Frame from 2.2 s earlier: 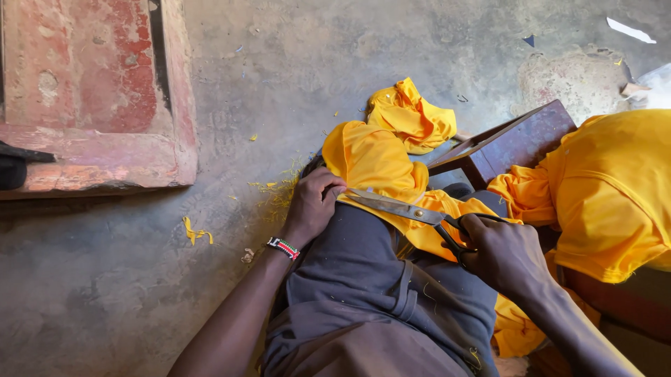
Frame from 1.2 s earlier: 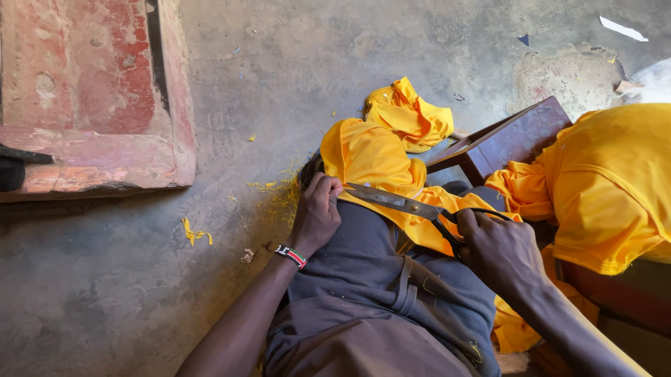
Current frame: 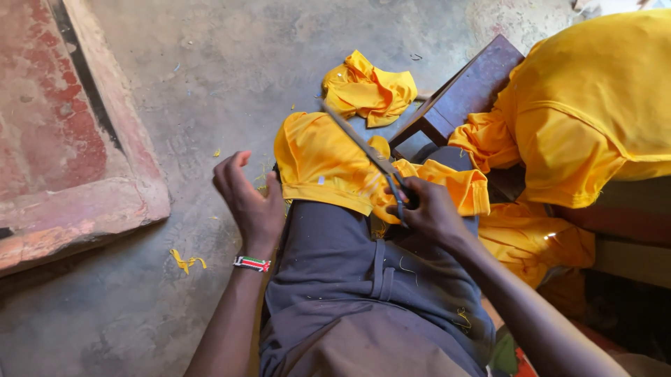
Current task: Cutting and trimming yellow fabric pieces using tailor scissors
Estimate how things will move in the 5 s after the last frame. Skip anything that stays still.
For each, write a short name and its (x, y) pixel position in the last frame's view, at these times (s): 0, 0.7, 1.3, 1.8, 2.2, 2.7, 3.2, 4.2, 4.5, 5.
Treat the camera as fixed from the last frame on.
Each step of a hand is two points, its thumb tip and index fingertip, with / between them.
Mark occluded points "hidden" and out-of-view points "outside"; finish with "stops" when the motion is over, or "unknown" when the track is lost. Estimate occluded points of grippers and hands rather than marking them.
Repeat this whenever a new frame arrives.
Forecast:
large tailor scissors: (377, 161) (386, 154) (374, 146) (450, 195) (437, 206) (428, 203) stops
yellow shirt with striped sleeve: (356, 176) (362, 163) (360, 161) (372, 176) (374, 177) (375, 176) (378, 176) (376, 174) (374, 174) (369, 174)
left hand: (265, 177)/(247, 154) (382, 207)/(385, 191) (365, 186)/(369, 182) (363, 177)/(358, 180) (370, 182)/(369, 183) (370, 187)/(372, 184) (371, 187)/(374, 184) (362, 179)/(363, 179) (281, 169)/(290, 151) (354, 193)/(347, 193)
right hand: (384, 210)/(395, 198) (377, 198)/(396, 199) (380, 200)/(398, 198) (473, 242)/(513, 234) (465, 250)/(502, 240) (456, 244)/(493, 233) (460, 242)/(491, 233) (451, 255)/(497, 238) stops

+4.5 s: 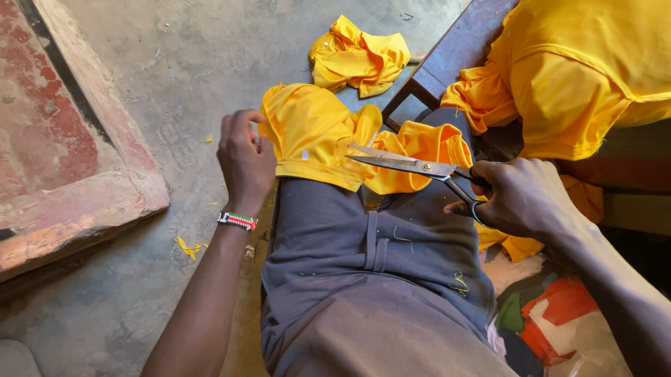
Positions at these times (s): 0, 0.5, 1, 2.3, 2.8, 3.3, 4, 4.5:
large tailor scissors: (425, 167) (421, 170) (412, 179) outside outside (373, 106) (400, 92) (398, 90)
yellow shirt with striped sleeve: (359, 141) (355, 142) (340, 145) (401, 122) (435, 134) (357, 165) (375, 161) (384, 149)
left hand: (261, 145)/(267, 124) (340, 163)/(333, 164) (320, 161)/(321, 167) (334, 108)/(341, 111) (350, 103)/(357, 90) (260, 190)/(266, 203) (293, 179)/(300, 187) (322, 123)/(330, 118)
right hand: (446, 211)/(492, 195) (445, 213)/(491, 198) (441, 218)/(476, 197) (495, 71)/(500, 68) outside (396, 143)/(403, 137) (419, 139)/(425, 135) (418, 136)/(423, 133)

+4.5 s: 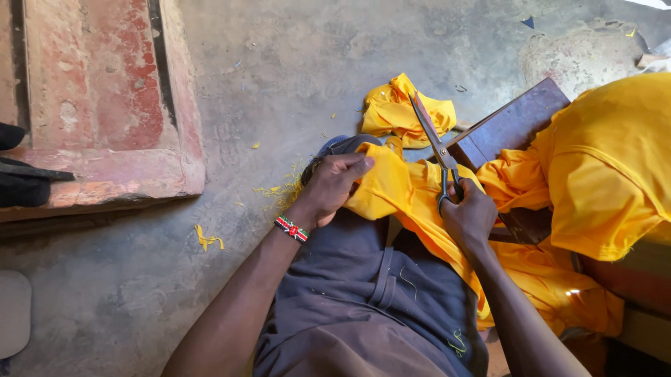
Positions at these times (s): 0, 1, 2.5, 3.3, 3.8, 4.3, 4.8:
large tailor scissors: (439, 150) (430, 153) (418, 220) (409, 214) (425, 217) stops
yellow shirt with striped sleeve: (414, 197) (405, 200) (401, 221) (407, 221) (416, 222) (417, 225) (417, 228)
left hand: (368, 159)/(375, 157) (360, 196)/(358, 186) (334, 188)/(335, 194) (324, 191)/(327, 192) (358, 199)/(354, 186) (351, 193)/(355, 197) (357, 198)/(350, 192)
right hand: (448, 194)/(452, 193) (441, 197)/(446, 195) (435, 267)/(477, 259) (438, 259)/(467, 246) (441, 261)/(476, 260) (440, 260)/(475, 260) (448, 261)/(473, 261)

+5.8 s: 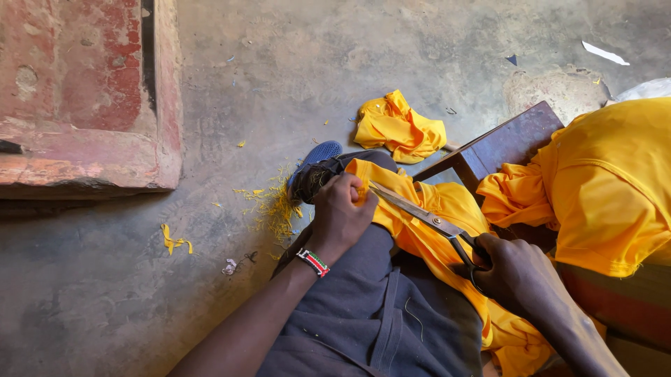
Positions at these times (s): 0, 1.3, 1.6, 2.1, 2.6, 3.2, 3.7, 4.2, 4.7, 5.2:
large tailor scissors: (434, 222) (436, 221) (435, 219) (432, 216) (439, 218) (426, 221) (423, 223) (420, 221) (418, 219) (415, 176)
yellow shirt with striped sleeve: (428, 230) (428, 229) (425, 228) (425, 228) (425, 225) (430, 214) (433, 211) (433, 210) (430, 209) (404, 204)
left hand: (366, 191)/(361, 191) (352, 185)/(355, 189) (350, 185)/(352, 189) (351, 186)/(352, 188) (347, 185)/(352, 186) (348, 186)/(351, 188) (348, 187)/(352, 189) (347, 186)/(351, 189) (324, 176)/(332, 179) (352, 207)/(343, 203)
right hand: (477, 268)/(489, 267) (459, 266)/(493, 263) (467, 261)/(490, 254) (461, 257)/(487, 252) (456, 265)/(492, 261) (461, 263)/(481, 251) (467, 279)/(475, 251) (473, 277)/(476, 256) (453, 265)/(474, 257) (407, 235)/(431, 239)

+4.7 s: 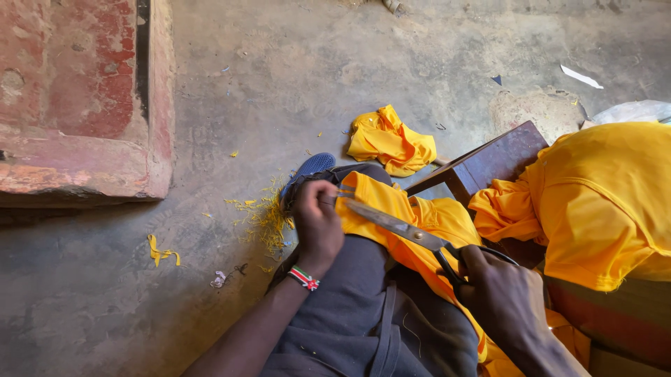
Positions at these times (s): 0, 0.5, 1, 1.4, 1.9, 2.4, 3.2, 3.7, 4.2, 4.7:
large tailor scissors: (415, 235) (414, 193) (406, 173) (434, 164) (419, 164) (400, 172) (396, 180) (402, 183) (421, 168) (421, 165)
yellow shirt with striped sleeve: (428, 225) (403, 220) (398, 219) (403, 219) (410, 213) (436, 224) (445, 233) (447, 236) (453, 231) (452, 229)
left hand: (325, 190)/(332, 193) (352, 221)/(343, 217) (351, 214)/(371, 189) (362, 208)/(379, 195) (370, 213)/(368, 200) (371, 220)/(367, 210) (367, 217)/(368, 219) (361, 213)/(369, 217) (393, 223)/(399, 200) (363, 188)/(369, 194)
right hand: (450, 280)/(469, 273) (406, 250)/(430, 254) (387, 229)/(403, 234) (403, 213)/(424, 219) (392, 212)/(408, 218) (382, 222)/(394, 224) (382, 222)/(390, 227) (384, 222)/(393, 229) (397, 220)/(412, 224) (398, 218)/(412, 220)

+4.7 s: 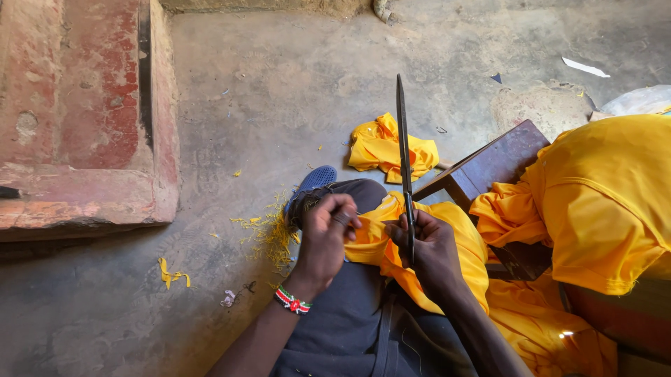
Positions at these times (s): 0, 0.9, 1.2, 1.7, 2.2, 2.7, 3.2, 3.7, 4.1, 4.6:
large tailor scissors: (406, 176) (393, 187) (388, 193) (387, 195) (386, 193) (386, 192) (433, 217) (446, 256) (436, 249) (464, 246)
yellow shirt with striped sleeve: (440, 239) (442, 244) (446, 246) (447, 246) (446, 247) (446, 246) (422, 251) (428, 259) (421, 258) (425, 264)
left hand: (348, 204)/(353, 209) (373, 230)/(369, 221) (372, 234)/(370, 224) (372, 229)/(370, 228) (374, 236)/(374, 227) (368, 221)/(367, 229) (364, 213)/(365, 220) (367, 215)/(365, 220) (364, 214)/(366, 218) (364, 210)/(364, 200)
right hand: (387, 231)/(401, 232) (381, 236)/(390, 239) (382, 240)/(390, 241) (382, 240)/(390, 241) (385, 239)/(392, 240) (384, 237)/(390, 240) (437, 266)/(462, 264) (469, 312)/(513, 303) (463, 305)/(502, 292) (482, 300)/(529, 297)

